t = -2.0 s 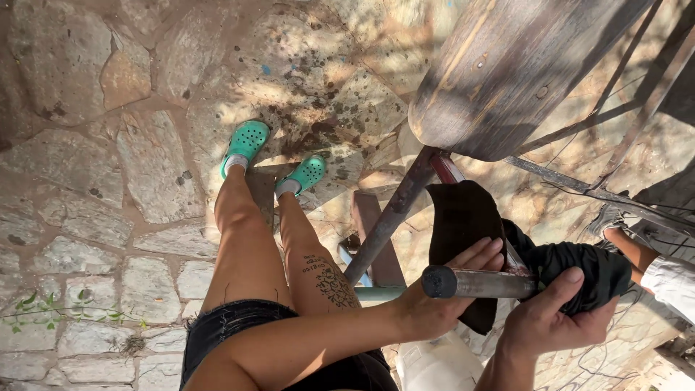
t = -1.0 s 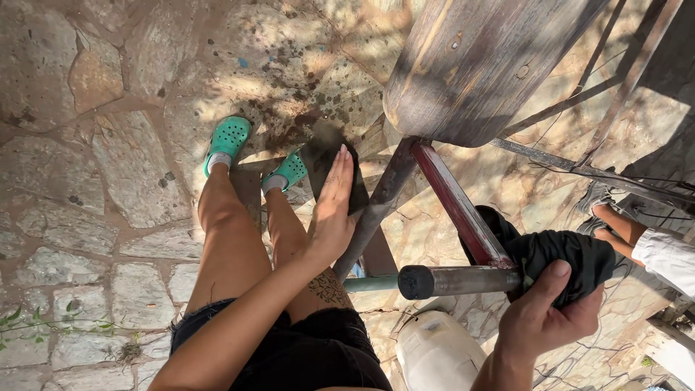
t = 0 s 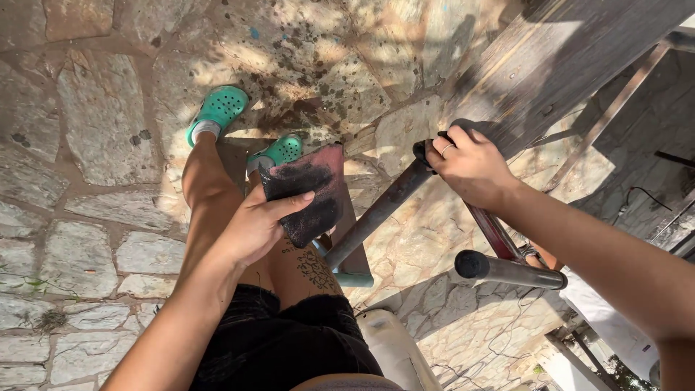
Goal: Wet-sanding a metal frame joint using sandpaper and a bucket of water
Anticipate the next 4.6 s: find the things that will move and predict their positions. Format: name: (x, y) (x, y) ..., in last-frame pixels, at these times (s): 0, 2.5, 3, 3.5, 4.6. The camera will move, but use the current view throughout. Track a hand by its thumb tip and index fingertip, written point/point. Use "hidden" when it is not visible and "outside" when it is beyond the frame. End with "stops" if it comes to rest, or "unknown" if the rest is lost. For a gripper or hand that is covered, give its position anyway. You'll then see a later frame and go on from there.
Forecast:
dark sandpaper sheet: (308, 193) hidden hidden hidden outside
dark green rag with lettering: (456, 130) outside outside outside outside
right hand: (439, 168)/(438, 160) outside outside outside outside

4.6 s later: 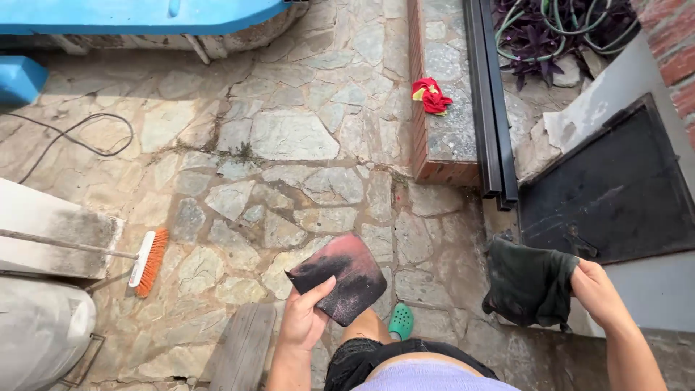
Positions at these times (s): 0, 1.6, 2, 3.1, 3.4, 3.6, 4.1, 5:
dark sandpaper sheet: (339, 278) outside outside outside outside outside outside outside
dark green rag with lettering: (529, 285) outside outside outside outside outside outside outside
left hand: (326, 283)/(325, 261) outside outside outside outside outside unknown
right hand: (560, 270)/(543, 276) outside outside outside outside outside outside outside

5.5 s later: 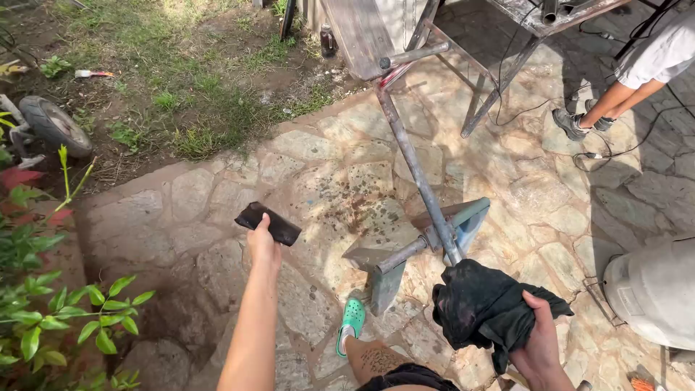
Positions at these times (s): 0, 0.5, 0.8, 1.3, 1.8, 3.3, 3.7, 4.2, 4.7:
dark sandpaper sheet: (268, 224) (356, 141) (387, 107) (387, 92) (384, 97) (388, 91) (393, 79) (400, 74) (409, 77)
dark green rag with lettering: (491, 310) (488, 146) (486, 100) (454, 53) (444, 49) (441, 46) (447, 49) stops
left hand: (266, 220)/(262, 224) (353, 133)/(361, 147) (382, 101)/(390, 114) (395, 82)/(383, 93) (392, 85)/(384, 98) (396, 74)/(387, 93) (407, 77)/(399, 79) (416, 87)/(407, 67) (418, 89)/(424, 72)
right hand: (523, 294)/(496, 289) (513, 136)/(498, 134) (506, 84)/(495, 85) (446, 45)/(456, 57) (435, 43)/(446, 55) (429, 44)/(444, 47) (436, 44)/(453, 49) stops

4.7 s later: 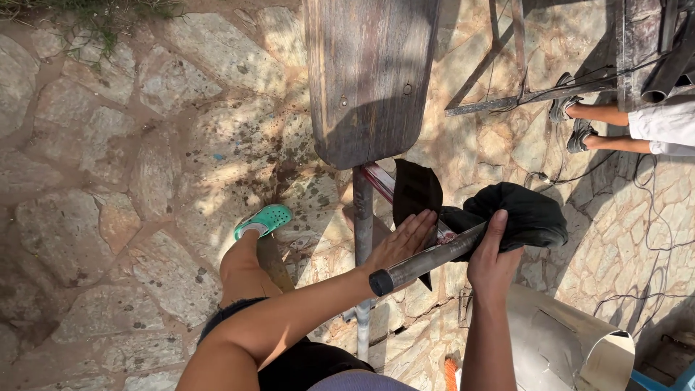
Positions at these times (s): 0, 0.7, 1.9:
dark sandpaper sheet: (417, 204) (401, 230) (390, 217)
left hand: (420, 243)/(444, 226) (414, 262)/(426, 241) (394, 254)/(415, 246)
right hand: (498, 211)/(511, 203) (500, 217)/(505, 206) (496, 223)/(500, 213)

